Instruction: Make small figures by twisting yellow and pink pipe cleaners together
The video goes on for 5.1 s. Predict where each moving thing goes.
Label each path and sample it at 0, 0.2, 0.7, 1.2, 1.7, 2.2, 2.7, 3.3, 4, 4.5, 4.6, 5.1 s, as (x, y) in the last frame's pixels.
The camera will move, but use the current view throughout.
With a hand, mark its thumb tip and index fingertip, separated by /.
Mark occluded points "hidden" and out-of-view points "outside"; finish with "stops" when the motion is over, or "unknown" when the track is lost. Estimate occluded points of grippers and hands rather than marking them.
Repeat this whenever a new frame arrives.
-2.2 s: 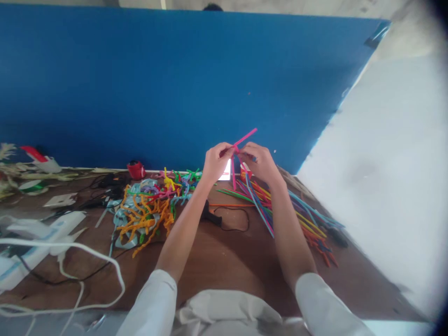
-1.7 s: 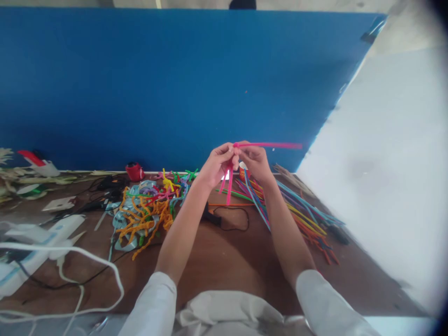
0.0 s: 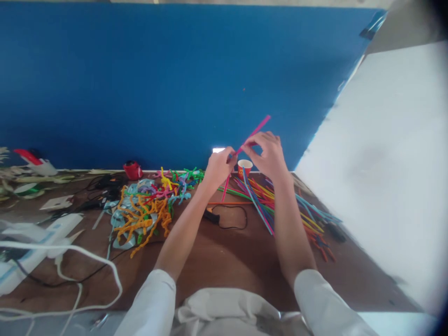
pink twisted pipe cleaners: (237, 154) (229, 148) (231, 143) (228, 153) (230, 154) (230, 156) (235, 149) (231, 147) (229, 148) (233, 154) (232, 151) (232, 149)
left hand: (237, 157)/(236, 160) (229, 150)/(230, 150) (231, 149)/(235, 149) (229, 160)/(233, 166) (235, 166)/(234, 165) (229, 163)/(235, 166) (235, 155)/(233, 163) (232, 152)/(229, 159) (228, 153)/(223, 160) (235, 155)/(226, 165) (234, 150)/(227, 161) (236, 146)/(230, 159)
right hand: (245, 146)/(246, 147) (243, 144)/(243, 147) (235, 148)/(231, 150) (233, 153)/(229, 157) (234, 153)/(231, 157) (234, 155)/(231, 158) (238, 149)/(234, 150) (235, 150)/(232, 148) (234, 150)/(230, 152) (236, 149)/(232, 156) (234, 148)/(231, 151) (233, 147)/(230, 152)

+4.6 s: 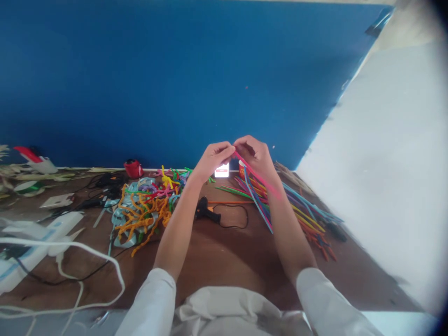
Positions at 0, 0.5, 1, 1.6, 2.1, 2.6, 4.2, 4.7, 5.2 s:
pink twisted pipe cleaners: (234, 150) (235, 148) (240, 144) (236, 147) (235, 145) (235, 146) (223, 143) (223, 138) (227, 144)
left hand: (237, 149)/(229, 160) (238, 145)/(233, 158) (238, 146)/(237, 158) (235, 146)/(235, 159) (235, 147)/(237, 154) (236, 149)/(235, 158) (223, 140)/(224, 145) (222, 139)/(224, 136) (227, 142)/(228, 144)

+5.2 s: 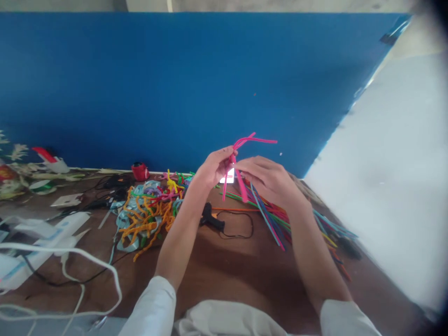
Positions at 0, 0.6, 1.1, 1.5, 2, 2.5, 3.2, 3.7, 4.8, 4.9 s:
pink twisted pipe cleaners: (234, 150) (239, 154) (242, 158) (248, 162) (251, 156) (258, 153) (254, 154) (254, 162) (253, 153) (252, 153)
left hand: (234, 149)/(235, 151) (241, 153)/(240, 152) (243, 156)/(246, 153) (253, 160)/(249, 156) (256, 159)/(253, 155) (255, 165)/(262, 152) (251, 158)/(258, 157) (254, 166)/(260, 169) (254, 156)/(253, 162) (253, 157)/(253, 162)
right hand: (249, 174)/(230, 169) (245, 169)/(234, 165) (251, 165)/(243, 160) (251, 163)/(247, 161) (254, 153)/(256, 162) (258, 151)/(255, 157) (254, 153)/(256, 157) (253, 158)/(261, 165) (256, 151)/(256, 160) (255, 152)/(256, 160)

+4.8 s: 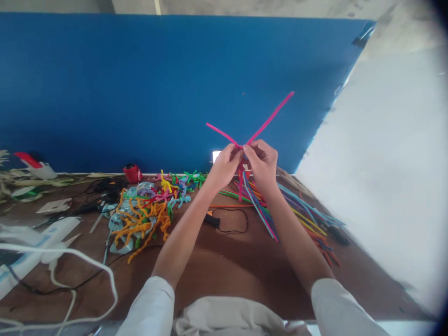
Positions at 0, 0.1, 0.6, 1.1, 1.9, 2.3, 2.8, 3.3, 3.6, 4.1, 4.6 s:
pink twisted pipe cleaners: (243, 147) (242, 148) (243, 155) (243, 151) (243, 148) (240, 147) (236, 151) (234, 153) (235, 152) (236, 152) (241, 151)
left hand: (244, 151)/(244, 156) (244, 151)/(244, 156) (237, 159)/(239, 165) (240, 153)/(240, 157) (240, 152)/(240, 153) (240, 148)/(238, 156) (237, 144)/(232, 159) (236, 149)/(228, 164) (238, 147)/(229, 162) (238, 146)/(233, 163) (243, 148)/(239, 161)
right hand: (245, 146)/(246, 154) (245, 146)/(246, 154) (244, 153)/(249, 157) (244, 149)/(247, 156) (244, 147)/(246, 154) (243, 145)/(243, 151) (237, 152)/(235, 147) (235, 156)/(232, 152) (233, 156)/(230, 148) (239, 152)/(235, 152) (242, 146)/(246, 156)

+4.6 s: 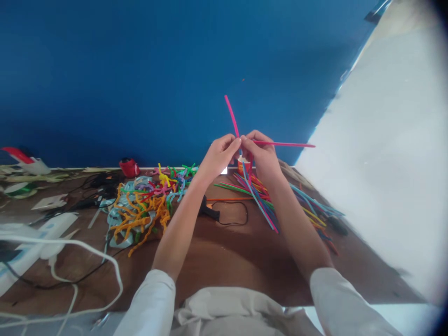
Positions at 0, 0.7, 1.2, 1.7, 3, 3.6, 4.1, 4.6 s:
left hand: (242, 139)/(238, 152) (240, 142)/(235, 152) (239, 140)/(233, 152) (241, 145)/(238, 151) (240, 147)/(235, 154) (243, 146)/(238, 157) (246, 149)/(237, 163) (236, 145)/(236, 153)

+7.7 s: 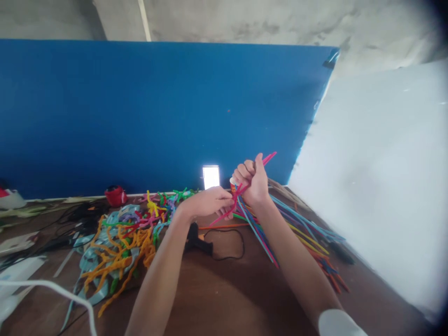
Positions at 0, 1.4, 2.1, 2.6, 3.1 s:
pink twisted pipe cleaners: (236, 195) (239, 200) (238, 195) (223, 186) (226, 189)
left hand: (234, 203)/(232, 214) (234, 208)/(228, 215) (239, 205)/(235, 208) (235, 193)/(230, 199) (230, 196)/(231, 203)
right hand: (262, 150)/(255, 176) (264, 145)/(261, 174) (261, 144)/(267, 167) (248, 155)/(247, 160) (243, 193)/(248, 196)

